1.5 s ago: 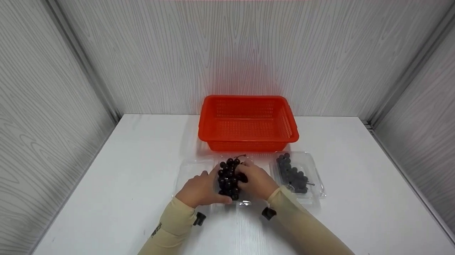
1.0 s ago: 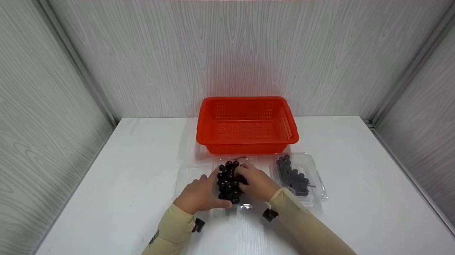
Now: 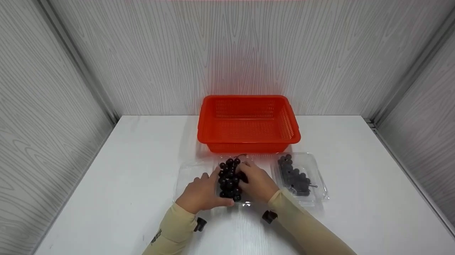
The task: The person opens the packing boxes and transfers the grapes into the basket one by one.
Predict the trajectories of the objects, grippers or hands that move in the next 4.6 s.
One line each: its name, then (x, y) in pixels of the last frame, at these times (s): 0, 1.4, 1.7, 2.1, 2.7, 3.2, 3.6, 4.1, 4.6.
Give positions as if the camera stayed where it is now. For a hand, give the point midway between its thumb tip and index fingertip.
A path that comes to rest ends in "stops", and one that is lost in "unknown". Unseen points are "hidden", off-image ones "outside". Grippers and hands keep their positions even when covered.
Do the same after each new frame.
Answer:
bunch of dark grapes: (231, 179) (235, 175) (234, 175) (234, 170) (237, 164) (238, 165) (239, 163) (244, 159) (247, 156)
right hand: (234, 175) (237, 169) (238, 169) (239, 166) (242, 161) (243, 161) (245, 159) (250, 156) (252, 152)

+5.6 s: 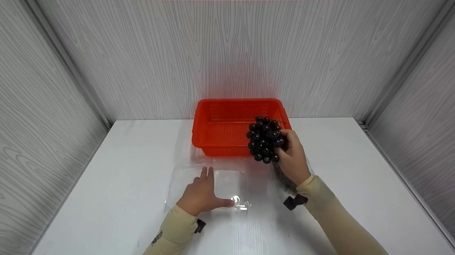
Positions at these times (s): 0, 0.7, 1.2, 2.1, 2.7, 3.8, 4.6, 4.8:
bunch of dark grapes: (266, 140) (263, 132) (260, 130) (249, 130) (248, 125) (247, 130) (255, 136) (255, 136)
right hand: (272, 137) (272, 127) (265, 125) (251, 122) (251, 116) (250, 124) (260, 164) (258, 170)

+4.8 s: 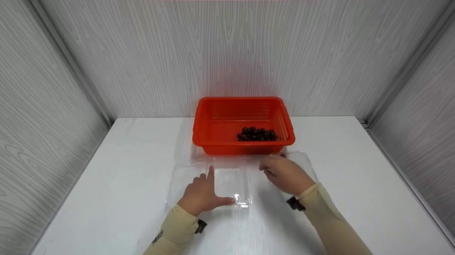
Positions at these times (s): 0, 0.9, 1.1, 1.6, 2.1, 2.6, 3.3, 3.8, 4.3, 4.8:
clear plastic clamshell box: (210, 184) (210, 184) (210, 184) (210, 184) (210, 184) (210, 184) (210, 184) (210, 184) (203, 184) (200, 184)
clear plastic clamshell box: (296, 176) (296, 176) (296, 176) (296, 176) (296, 176) (294, 176) (272, 179) (271, 180) (268, 178) (267, 179)
bunch of dark grapes: (288, 175) (288, 175) (288, 175) (288, 175) hidden hidden (262, 174) stops
right hand: (259, 169) (249, 184) (249, 184) (248, 187) (261, 166) (268, 161) (253, 176) (254, 176) (252, 181) (260, 174)

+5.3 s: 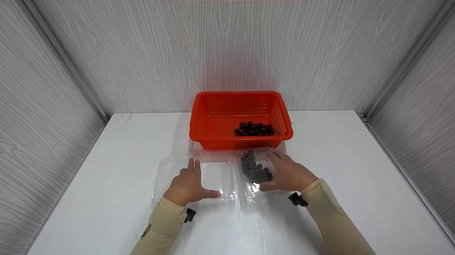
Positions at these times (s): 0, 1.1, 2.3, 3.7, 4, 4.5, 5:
clear plastic clamshell box: (196, 179) (186, 187) (175, 183) (174, 180) (174, 180) (174, 180) (169, 180)
clear plastic clamshell box: (262, 174) (252, 176) (241, 173) stops
bunch of dark grapes: (255, 169) (247, 173) (237, 170) stops
left hand: (206, 174) (227, 176) (232, 180) stops
right hand: (257, 166) (263, 171) (258, 179) (256, 185) stops

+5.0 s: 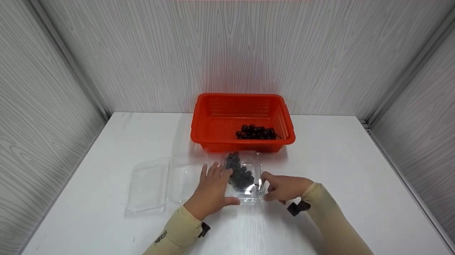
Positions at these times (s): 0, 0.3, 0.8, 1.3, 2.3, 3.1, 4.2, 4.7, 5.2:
left hand: (233, 182) (233, 183) (234, 184) (243, 185) (253, 186) stops

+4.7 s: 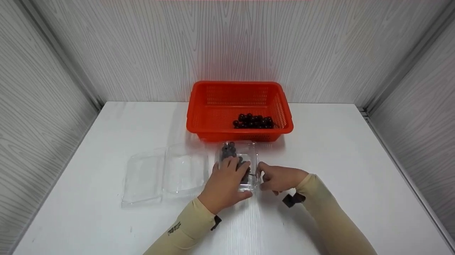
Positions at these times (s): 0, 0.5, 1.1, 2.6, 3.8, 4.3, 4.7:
left hand: (247, 175) (248, 175) (248, 174) (246, 165) (249, 169) stops

